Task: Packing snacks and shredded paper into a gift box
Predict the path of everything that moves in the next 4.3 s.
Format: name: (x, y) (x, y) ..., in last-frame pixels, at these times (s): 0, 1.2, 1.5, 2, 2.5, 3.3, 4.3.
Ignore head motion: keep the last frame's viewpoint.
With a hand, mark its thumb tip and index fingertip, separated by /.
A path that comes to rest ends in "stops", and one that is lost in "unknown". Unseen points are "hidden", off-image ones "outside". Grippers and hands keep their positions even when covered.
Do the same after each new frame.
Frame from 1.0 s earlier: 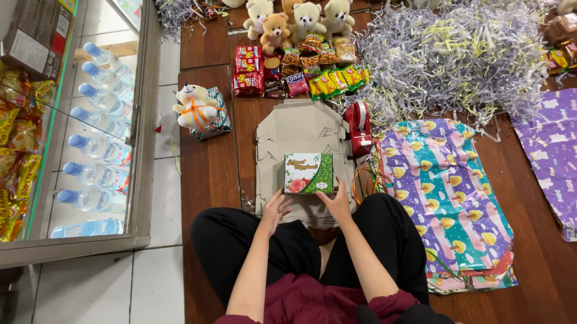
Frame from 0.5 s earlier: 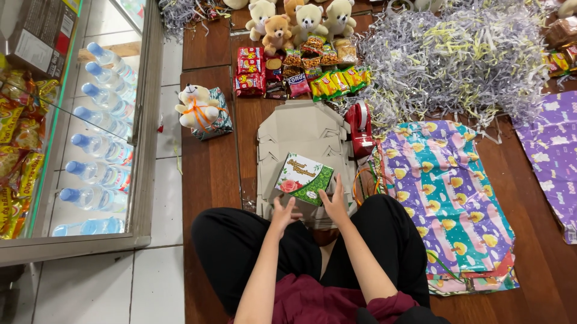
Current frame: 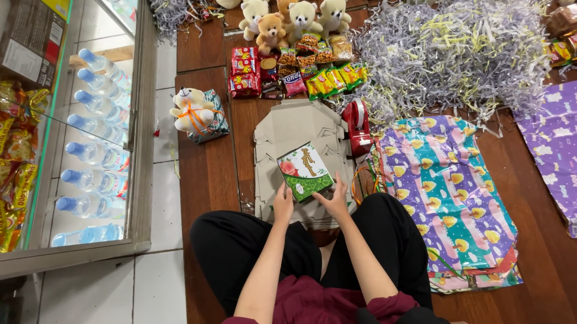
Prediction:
left hand: (288, 188)/(283, 182) (294, 191)/(282, 174) (296, 193)/(285, 174) (293, 191)/(285, 173) (294, 186)/(283, 173) (291, 185)/(287, 185) (309, 198)/(308, 200)
right hand: (312, 195)/(336, 171) (292, 186)/(302, 166) (292, 186)/(301, 167) (297, 180)/(303, 166) (319, 184)/(330, 170) (321, 183)/(331, 169) (335, 179)/(341, 172)

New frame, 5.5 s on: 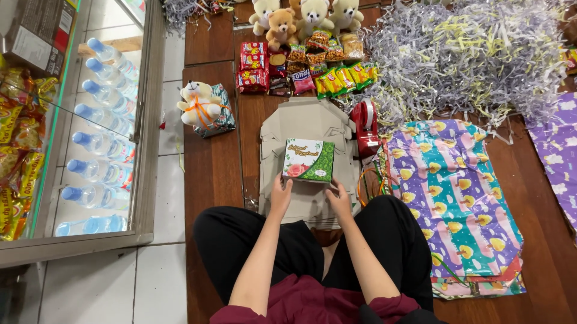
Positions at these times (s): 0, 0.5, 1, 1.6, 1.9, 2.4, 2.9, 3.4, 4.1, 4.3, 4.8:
green and white floral gift box: (308, 160) (305, 165) (305, 163) (306, 164) (306, 163) (306, 163) (306, 165) (306, 165) (309, 166) (309, 166) (306, 135)
left hand: (292, 178)/(282, 172) (283, 182)/(279, 179) (282, 181)/(279, 179) (283, 181)/(281, 179) (282, 181)/(282, 179) (282, 181)/(281, 179) (288, 182)/(283, 178) (287, 182)/(283, 177) (288, 180)/(281, 168) (284, 181)/(284, 168) (283, 158)/(281, 144)
right hand: (328, 190)/(333, 179) (332, 181)/(331, 179) (326, 178)/(334, 174) (288, 189)/(291, 185) (290, 184)/(290, 182) (291, 185)/(290, 185) (352, 173)/(348, 167) (337, 191)/(331, 172) (335, 186)/(336, 178) (333, 191)/(334, 181) (323, 169)/(333, 147)

